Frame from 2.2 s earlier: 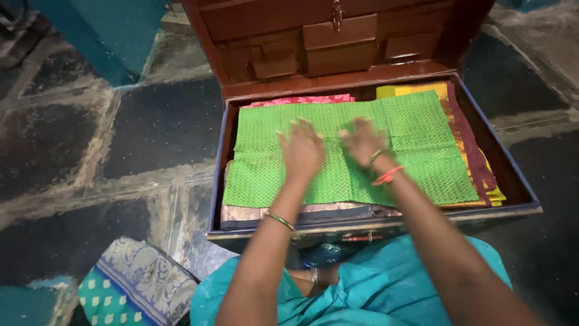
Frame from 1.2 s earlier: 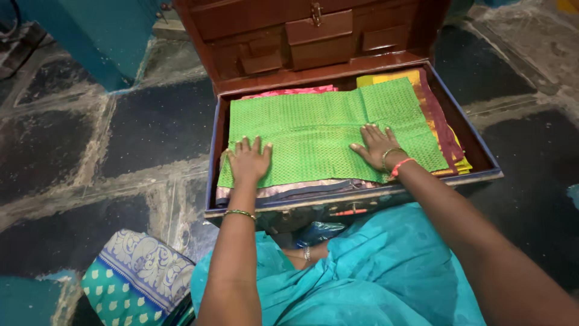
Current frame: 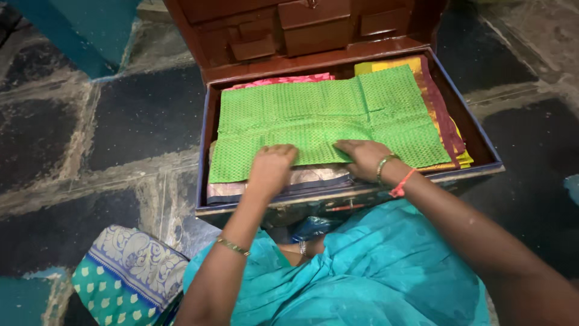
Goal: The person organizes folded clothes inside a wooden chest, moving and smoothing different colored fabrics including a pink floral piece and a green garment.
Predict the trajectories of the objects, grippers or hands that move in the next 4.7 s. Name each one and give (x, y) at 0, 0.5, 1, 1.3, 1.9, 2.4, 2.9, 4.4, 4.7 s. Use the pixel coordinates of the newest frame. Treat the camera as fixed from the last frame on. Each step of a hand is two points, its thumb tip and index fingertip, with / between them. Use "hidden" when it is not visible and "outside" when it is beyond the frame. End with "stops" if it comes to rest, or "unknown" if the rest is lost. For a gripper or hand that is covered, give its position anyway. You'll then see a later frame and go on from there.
green patterned cloth: (324, 123) (324, 118) (320, 108) (319, 95) (319, 86) (322, 91) (323, 89) (318, 91) (319, 92)
left hand: (287, 162)/(294, 152) (215, 161)/(222, 149) (210, 134)/(210, 131) (205, 108)/(208, 107) (215, 80)/(216, 84) (230, 88)/(228, 81) (227, 92)/(230, 86) (228, 96)/(229, 97) (227, 97)/(230, 92)
right hand: (345, 167)/(338, 143) (413, 152)/(399, 142) (428, 120)/(427, 120) (430, 90)/(428, 85) (414, 69)/(415, 71) (408, 75)/(413, 71) (419, 78)/(429, 59) (404, 79)/(420, 78) (408, 71)/(418, 68)

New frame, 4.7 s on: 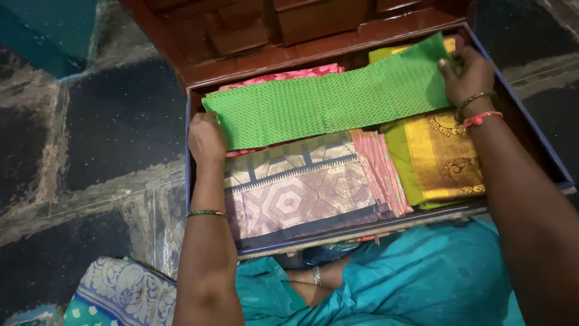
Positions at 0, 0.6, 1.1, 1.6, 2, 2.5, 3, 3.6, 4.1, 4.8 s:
green patterned cloth: (327, 102) (320, 102) (322, 102) (337, 99) (341, 100) (340, 101) (347, 105) stops
left hand: (212, 121)/(215, 113) (215, 125)/(220, 117) (215, 129)/(219, 117) (226, 128)/(232, 109) (228, 123)/(232, 112) (373, 102)/(352, 78) (384, 117)/(365, 92) (378, 121)/(365, 93) (361, 111)/(338, 89) (254, 116)/(235, 105)
right hand: (439, 64)/(452, 59) (410, 66)/(429, 60) (418, 66)/(434, 58) (449, 65)/(470, 59) (450, 67)/(476, 63) (451, 66)/(468, 62) (425, 58)/(457, 38) (378, 108)/(395, 81) (414, 94)/(438, 71) (438, 86)/(467, 69)

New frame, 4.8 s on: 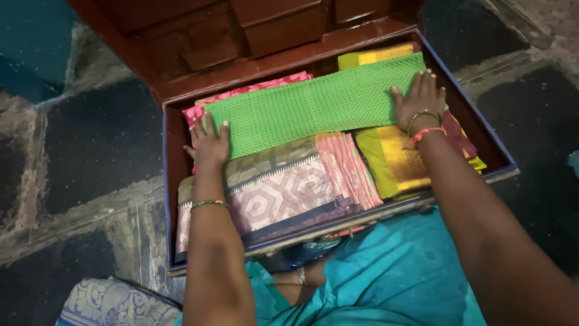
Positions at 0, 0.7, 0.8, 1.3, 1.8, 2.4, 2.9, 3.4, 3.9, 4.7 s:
green patterned cloth: (314, 106) (314, 105) (315, 105) (319, 106) (318, 102) (323, 108) (331, 107) (323, 106) (305, 109) (305, 109)
left hand: (227, 124)/(209, 114) (204, 115)/(199, 115) (206, 116)/(200, 117) (276, 116)/(261, 95) (257, 111)/(240, 97) (318, 132)/(318, 114) (347, 151)/(342, 133) (395, 143)/(378, 112) (389, 151)/(381, 127) (372, 125)/(371, 114)
right hand: (395, 86)/(420, 70) (423, 74)/(436, 72) (424, 77)/(439, 73) (347, 92)/(362, 64) (373, 85)/(387, 64) (379, 118)/(378, 140) (417, 93)/(427, 93) (394, 98)/(409, 82) (379, 122)/(359, 98) (390, 121)/(369, 113)

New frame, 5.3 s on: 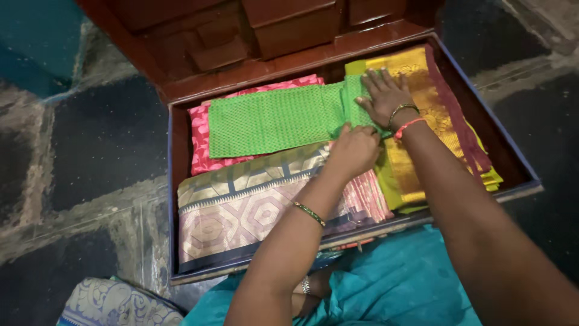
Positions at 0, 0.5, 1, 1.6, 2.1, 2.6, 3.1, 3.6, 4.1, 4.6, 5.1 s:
green patterned cloth: (303, 114) (307, 119) (304, 119) (327, 114) (338, 110) (337, 109) (338, 109) (334, 109) (336, 113) (327, 112) (325, 109)
left hand: (377, 148)/(373, 143) (237, 118)/(238, 117) (229, 140)/(219, 145) (289, 130)/(280, 111) (298, 146)/(274, 103) (309, 140)/(283, 111) (303, 143)/(292, 108) (313, 143)/(307, 121) (312, 147)/(319, 135) (334, 151)/(330, 135) (332, 129)/(329, 119)
right hand: (357, 100)/(360, 77) (282, 123)/(276, 105) (256, 151)/(256, 113) (294, 83)/(284, 95) (300, 108)/(308, 85) (305, 112)/(294, 83) (296, 106)/(301, 81) (314, 113)/(317, 92) (343, 125)/(344, 105) (354, 143)/(354, 129) (344, 123)/(345, 116)

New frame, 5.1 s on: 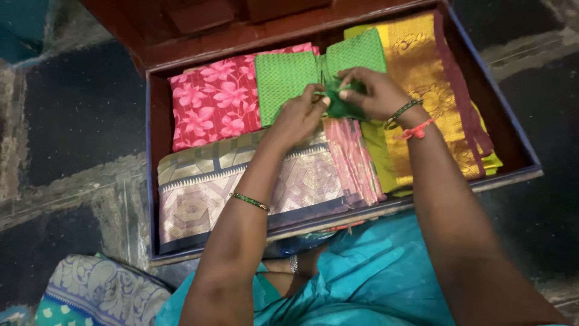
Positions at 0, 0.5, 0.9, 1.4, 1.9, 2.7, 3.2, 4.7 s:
green patterned cloth: (321, 80) (321, 79) (325, 80) (325, 82) (324, 82) (324, 81) (310, 78) (288, 82)
left hand: (328, 101)/(326, 91) (339, 85)/(338, 83) (337, 92)/(335, 80) (333, 95)/(334, 80) (336, 99)/(335, 81) (349, 108)/(338, 89) (295, 65)/(297, 64) (264, 67)/(261, 74)
right hand: (342, 95)/(343, 88) (345, 98)/(345, 94) (378, 20)/(380, 16) (372, 24)/(385, 15) (374, 110)/(366, 61) (373, 98)/(382, 69) (321, 69)/(328, 36) (290, 103)/(294, 69)

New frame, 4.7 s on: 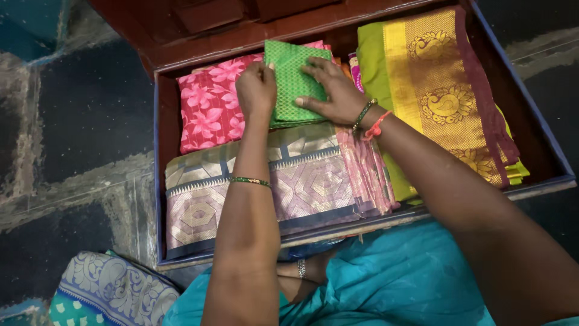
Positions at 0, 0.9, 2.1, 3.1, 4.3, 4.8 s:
green patterned cloth: (297, 81) (296, 83) (280, 57) (232, 93) (226, 99) (217, 97)
left hand: (272, 66)/(269, 73) (278, 78)/(276, 63) (266, 80)/(250, 69) (213, 114)/(188, 123) (202, 121)/(192, 124) (212, 96)/(187, 77)
right hand: (299, 105)/(304, 68) (298, 116)/(298, 78) (297, 82)/(302, 65) (279, 81)/(287, 88) (263, 106)/(273, 91) (223, 87)/(230, 56)

